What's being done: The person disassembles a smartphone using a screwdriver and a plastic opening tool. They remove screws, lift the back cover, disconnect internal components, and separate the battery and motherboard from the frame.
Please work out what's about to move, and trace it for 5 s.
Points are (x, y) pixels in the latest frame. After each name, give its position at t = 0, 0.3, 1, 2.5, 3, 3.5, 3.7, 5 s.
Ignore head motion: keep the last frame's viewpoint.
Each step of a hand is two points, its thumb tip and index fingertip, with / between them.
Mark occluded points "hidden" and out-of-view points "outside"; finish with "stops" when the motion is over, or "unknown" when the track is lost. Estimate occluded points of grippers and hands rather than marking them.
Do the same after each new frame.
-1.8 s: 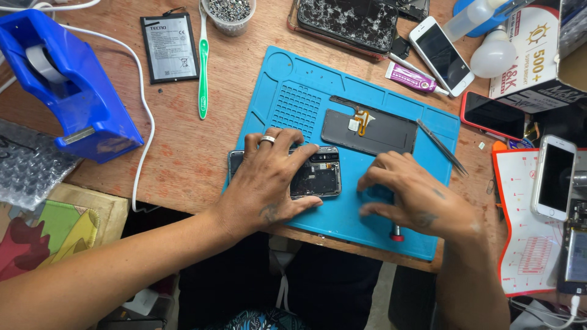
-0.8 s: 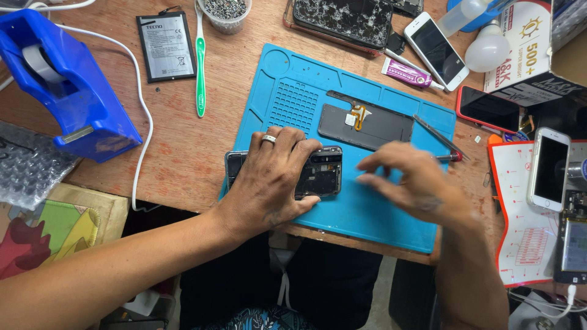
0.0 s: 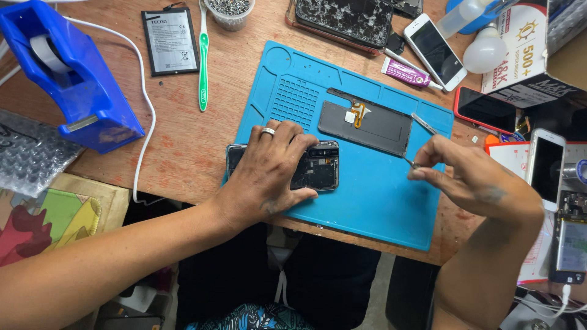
precision screwdriver with red cap: (426, 171) (403, 164) (377, 177) (353, 174) (350, 172) (362, 171) (366, 169) (407, 148)
left hand: (311, 201)/(313, 141) (313, 206)/(309, 139) (314, 201)/(308, 143) (315, 202)/(306, 148) (314, 203)/(307, 146) (315, 203)/(306, 146) (321, 192)/(317, 158) (330, 71)/(331, 71)
right hand: (417, 178)/(420, 169) (405, 176)/(399, 163) (365, 185)/(374, 174) (351, 177)/(362, 156) (353, 178)/(362, 157) (366, 174)/(382, 151) (375, 171)/(398, 148) (409, 141)/(441, 116)

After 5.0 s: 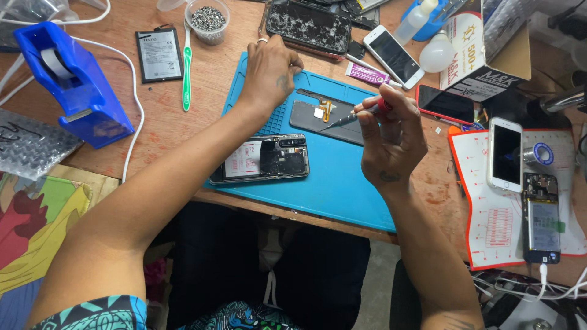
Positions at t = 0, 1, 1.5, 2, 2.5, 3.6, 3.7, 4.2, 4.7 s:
precision screwdriver with red cap: (356, 116) (324, 139) (325, 145) (318, 135) (317, 125) hidden hidden (320, 129) (318, 129)
left hand: (299, 68)/(301, 69) outside (281, 177)/(264, 126) (266, 178)/(256, 131) stops
right hand: (362, 114)/(383, 88) (318, 148)/(313, 121) (315, 153)/(310, 132) (311, 148)/(307, 130) (314, 137)/(314, 122) (293, 168)/(307, 136) (293, 168)/(308, 140) (316, 141)/(314, 131) (309, 152)/(309, 140)

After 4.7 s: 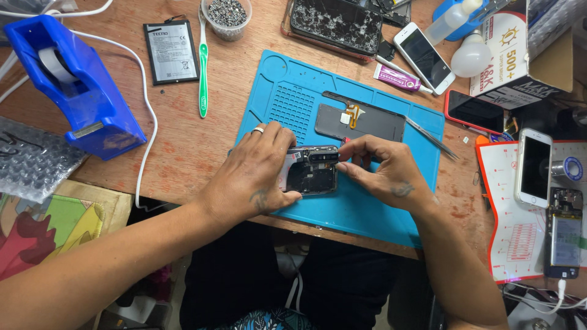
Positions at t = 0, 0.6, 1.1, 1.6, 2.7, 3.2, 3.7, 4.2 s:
precision screwdriver with red cap: (356, 148) (355, 145) (357, 145) (373, 149) stops
left hand: (296, 201)/(289, 149) (295, 199)/(290, 152) (300, 167)/(292, 164) (303, 161)/(293, 165) (301, 160)/(291, 164) (303, 166)/(292, 164) (306, 201)/(307, 178) (309, 188)/(301, 182)
right hand: (341, 169)/(341, 155) (334, 169)/(335, 151) (332, 171)/(333, 152) (324, 193)/(322, 158) (311, 193)/(314, 169) (312, 193)/(315, 172) (313, 192)/(316, 171) (310, 199)/(313, 170)

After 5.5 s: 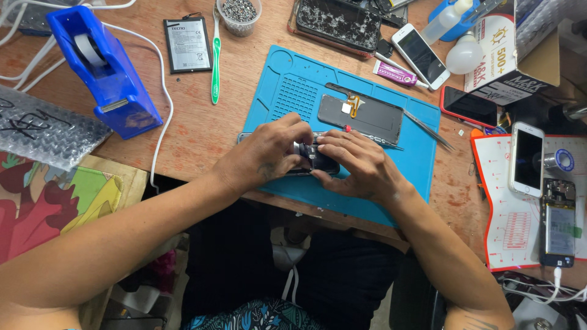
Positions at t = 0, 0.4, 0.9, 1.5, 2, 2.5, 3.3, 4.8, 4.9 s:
precision screwdriver with red cap: (373, 138) (373, 138) (373, 138) (373, 138) (373, 138) (373, 138) (371, 141) (342, 140) (342, 141)
left hand: (307, 163)/(308, 146) (309, 162)/(305, 142) (316, 162)/(311, 126) (297, 151)/(305, 122) (299, 168)/(289, 116) (300, 171)/(295, 119) (297, 184)/(290, 130) (296, 188)/(302, 136) (295, 189)/(301, 137)
right hand: (315, 173)/(321, 148) (314, 173)/(323, 146) (314, 176)/(326, 143) (313, 172)/(326, 142) (314, 169)/(325, 130) (316, 176)/(328, 132) (363, 145)/(370, 134) (326, 148)/(358, 116) (327, 148)/(358, 118)

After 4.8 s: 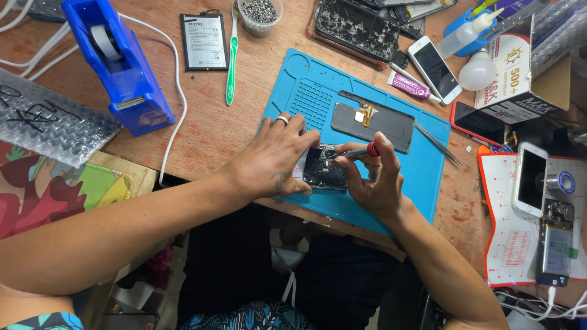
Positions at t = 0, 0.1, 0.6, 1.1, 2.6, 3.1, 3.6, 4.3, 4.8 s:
precision screwdriver with red cap: (355, 153) (355, 154) (350, 145) (343, 150) (341, 149) (349, 147) (345, 149) stops
left hand: (306, 198)/(315, 146) (305, 198)/(314, 147) (306, 200)/(315, 147) (311, 196)/(313, 148) (318, 179)/(313, 156) stops
right hand: (339, 161)/(377, 134) (340, 161)/(377, 135) (334, 154)/(366, 126) (332, 159)/(349, 132) (341, 159)/(361, 125) (346, 155)/(368, 125) (342, 157)/(359, 131) stops

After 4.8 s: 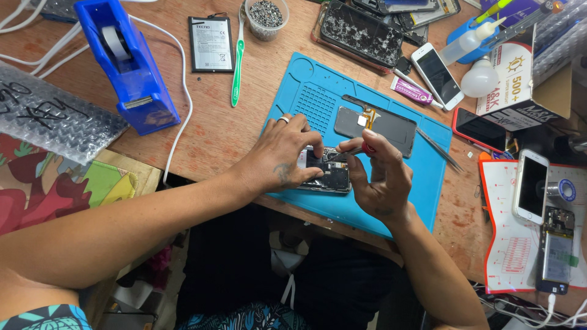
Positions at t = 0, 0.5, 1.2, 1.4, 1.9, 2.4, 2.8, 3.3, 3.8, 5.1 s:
precision screwdriver with red cap: (349, 153) (346, 154) (348, 153) (350, 153) (349, 153) (346, 156) (345, 157) (367, 150) (376, 148) (365, 152)
left hand: (320, 179)/(315, 160) (320, 179)/(315, 160) (320, 179)/(315, 160) (321, 181)/(316, 160) (321, 180)/(315, 161) (320, 180)/(315, 161) (320, 180)/(315, 160) (323, 206)/(325, 151) (326, 201)/(327, 154) (326, 201)/(335, 151)
right hand: (345, 161)/(364, 134) (338, 165)/(361, 136) (342, 162)/(363, 134) (344, 163)/(367, 135) (342, 161)/(365, 133) (341, 164)/(362, 136) (339, 167)/(359, 139) (368, 153)/(393, 130) (363, 158)/(366, 149) (341, 178)/(360, 155)

